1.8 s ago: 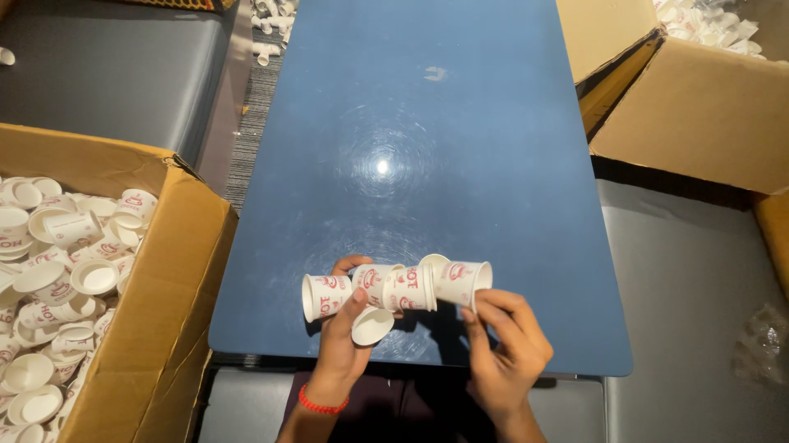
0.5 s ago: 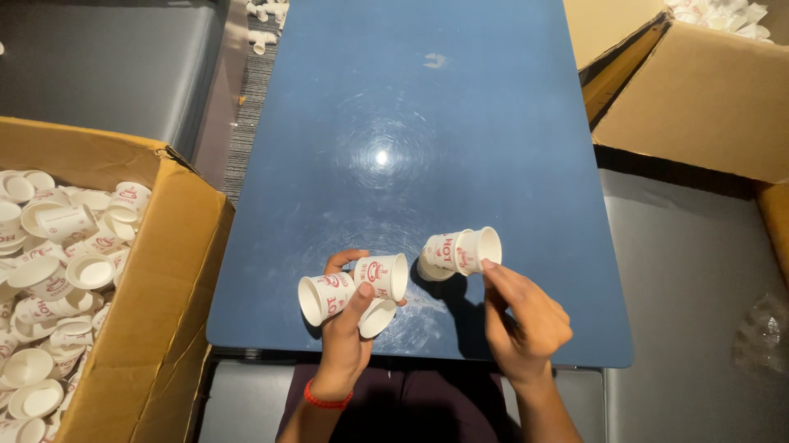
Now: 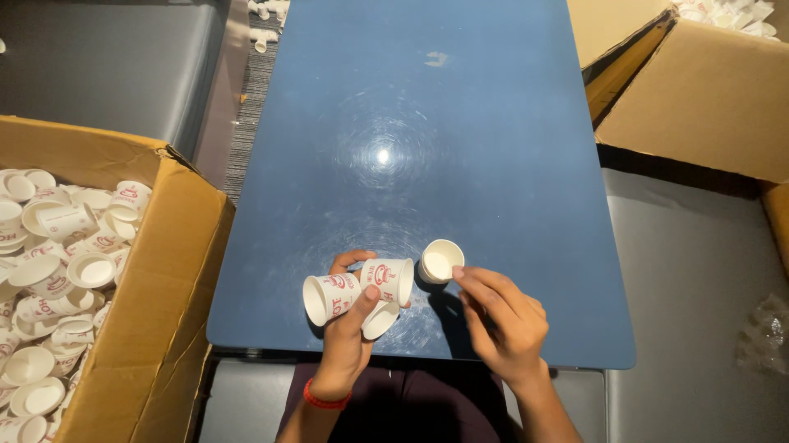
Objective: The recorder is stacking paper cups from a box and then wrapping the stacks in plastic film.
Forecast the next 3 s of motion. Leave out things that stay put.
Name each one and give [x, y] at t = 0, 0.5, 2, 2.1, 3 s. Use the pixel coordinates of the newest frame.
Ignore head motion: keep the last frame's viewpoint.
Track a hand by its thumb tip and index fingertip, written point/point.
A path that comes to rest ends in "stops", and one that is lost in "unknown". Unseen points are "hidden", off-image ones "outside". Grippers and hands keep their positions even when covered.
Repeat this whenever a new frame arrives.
white paper cup: [388, 279] [484, 249] hidden hidden hidden
white paper cup: hidden hidden [398, 316] [415, 303] hidden
left hand: [378, 286]/[369, 255] [401, 295]/[392, 270] [368, 283]/[398, 277] [359, 296]/[389, 281] [71, 401]/[63, 342]
right hand: [459, 292]/[453, 272] [489, 287]/[488, 265] [403, 352]/[401, 327] [428, 334]/[417, 317] [541, 303]/[551, 283]

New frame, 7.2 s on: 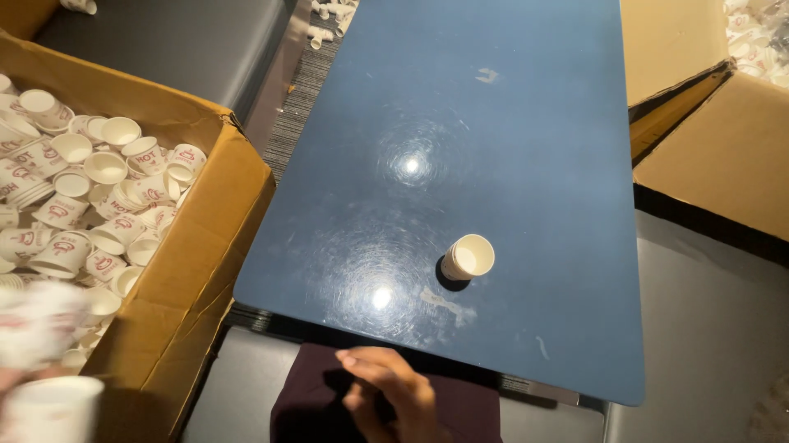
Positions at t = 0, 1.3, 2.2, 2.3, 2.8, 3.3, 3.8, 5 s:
handful of paper cups: [43, 357] [366, 246] [372, 247] [373, 245] [373, 249] [393, 261] [385, 263] [408, 303]
white paper cup: hidden [409, 263] [548, 265] [536, 263] [499, 251] hidden hidden hidden
white paper cup: hidden [405, 236] [415, 251] [417, 250] [416, 252] [434, 279] [460, 303] hidden
white paper cup: hidden [338, 218] [349, 220] [351, 218] [351, 221] [377, 225] [375, 223] [408, 266]
white paper cup: hidden [349, 250] [356, 253] [358, 253] [358, 257] [375, 262] [367, 258] [391, 310]
left hand: [158, 403]/[113, 356] [374, 271]/[360, 233] [378, 276]/[373, 238] [379, 276]/[374, 238] [380, 279]/[374, 242] [387, 291]/[386, 249] [377, 286]/[385, 244] [392, 339]/[408, 286]
right hand: [351, 391]/[355, 358] [460, 279]/[472, 268] [527, 281]/[573, 260] [520, 276]/[567, 258] [475, 263]/[493, 261] [429, 315]/[440, 292] [436, 317]/[468, 286] [453, 316]/[470, 288]

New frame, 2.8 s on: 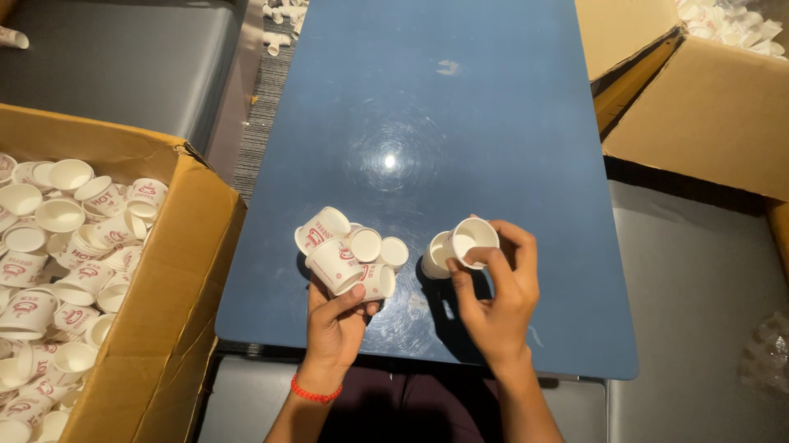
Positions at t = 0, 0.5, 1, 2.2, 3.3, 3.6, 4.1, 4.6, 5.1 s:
handful of paper cups: [349, 255] [371, 264] [363, 268] [392, 304] [393, 299] [370, 280] [383, 298] [368, 281] [367, 279]
white paper cup: [393, 252] [414, 277] [441, 300] hidden hidden hidden hidden hidden hidden
white paper cup: hidden hidden hidden [419, 313] [430, 298] [510, 254] hidden hidden hidden
white paper cup: hidden hidden hidden hidden hidden [399, 271] [415, 295] [474, 240] [455, 256]
white paper cup: [322, 230] [350, 230] [348, 229] [387, 267] [391, 261] [359, 240] [377, 259] [366, 241] [366, 238]
white paper cup: [334, 266] [353, 268] [344, 266] [376, 314] [379, 303] [349, 280] [364, 301] [358, 279] [357, 275]
left hand: [359, 285]/[349, 248] [368, 296]/[363, 252] [356, 294]/[361, 248] [381, 343]/[391, 286] [379, 340]/[399, 275] [359, 316]/[381, 255] [368, 339]/[395, 272] [365, 312]/[378, 255] [365, 309]/[379, 263]
right hand: [451, 257]/[469, 253] [412, 316]/[419, 292] [420, 317]/[446, 282] [435, 316]/[448, 285] [438, 326]/[445, 321] [507, 278]/[535, 264] [449, 309]/[447, 295] [487, 267]/[480, 246] [455, 282]/[462, 272]

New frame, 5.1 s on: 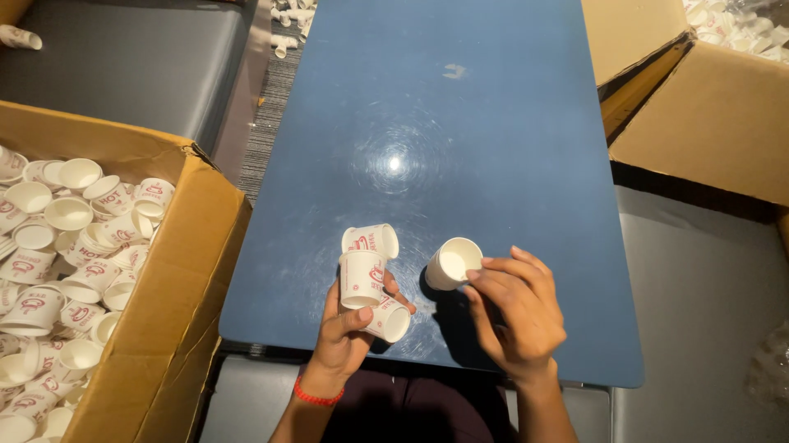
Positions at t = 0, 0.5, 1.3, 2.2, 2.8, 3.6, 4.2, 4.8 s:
handful of paper cups: [371, 282] [407, 334] [385, 304] [397, 317] [390, 308] [396, 301] [395, 312] [397, 306]
white paper cup: [370, 241] [423, 301] [533, 260] hidden hidden hidden hidden hidden
white paper cup: [361, 278] [401, 343] [380, 286] [497, 277] hidden hidden hidden hidden
left hand: [368, 312]/[383, 266] [385, 375]/[426, 326] [386, 322]/[395, 278] [398, 317]/[403, 280] [386, 323]/[405, 272] [399, 305]/[415, 270] [413, 318]/[421, 288] [403, 311]/[419, 277]
right hand: [459, 286]/[466, 275] [443, 327]/[456, 286] [523, 278]/[544, 272] [512, 297]/[508, 296] [451, 315]/[454, 297] [495, 265]/[482, 248] [467, 321]/[472, 314] [480, 290]/[492, 279]

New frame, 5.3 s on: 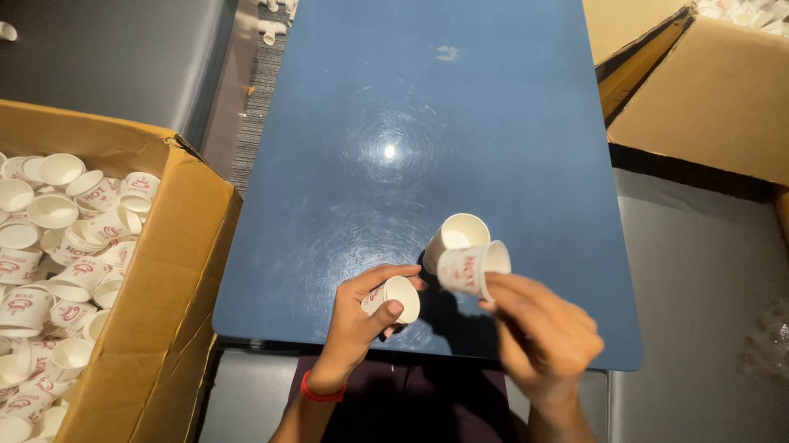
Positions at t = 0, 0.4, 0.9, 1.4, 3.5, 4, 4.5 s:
handful of paper cups: [392, 302] [391, 297] [392, 301] [389, 334] hidden hidden hidden
white paper cup: [473, 269] [473, 231] [464, 232] hidden hidden hidden hidden
left hand: [403, 302]/[418, 269] [401, 297]/[415, 264] [402, 303]/[416, 266] [410, 350]/[413, 299] unknown
right hand: [484, 297]/[481, 287] [485, 256]/[487, 240] [495, 254]/[489, 230] [465, 336]/[472, 328] [526, 296]/[529, 260] [485, 345]/[484, 336] [434, 394]/[432, 378]

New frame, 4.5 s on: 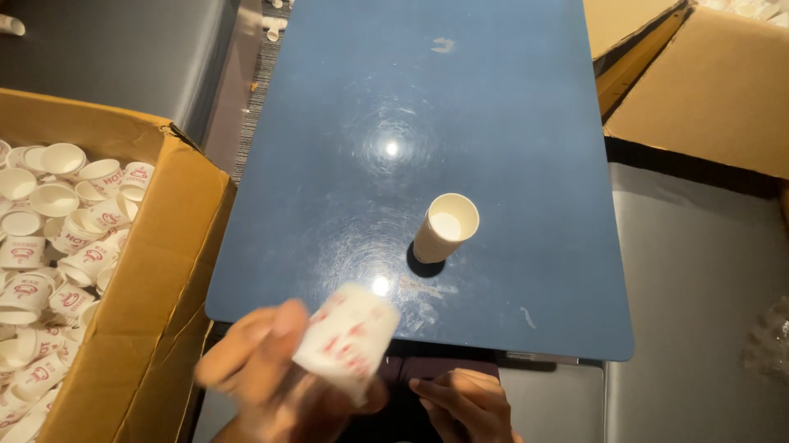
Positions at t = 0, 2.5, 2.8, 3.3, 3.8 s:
stack of paper cups: [444, 229] [409, 287] [411, 286] [421, 285] [396, 289]
clear plastic sleeve: [767, 341] [767, 341] [767, 341] [779, 352] [575, 381]
left hand: [383, 397]/[358, 372] [403, 248]/[402, 210] [408, 247]/[403, 208] [423, 254]/[412, 211] [390, 259]/[374, 216]
right hand: [422, 395]/[418, 379] [697, 409]/[738, 405] [753, 338]/[778, 328] [737, 338]/[736, 326] [697, 390]/[676, 375]

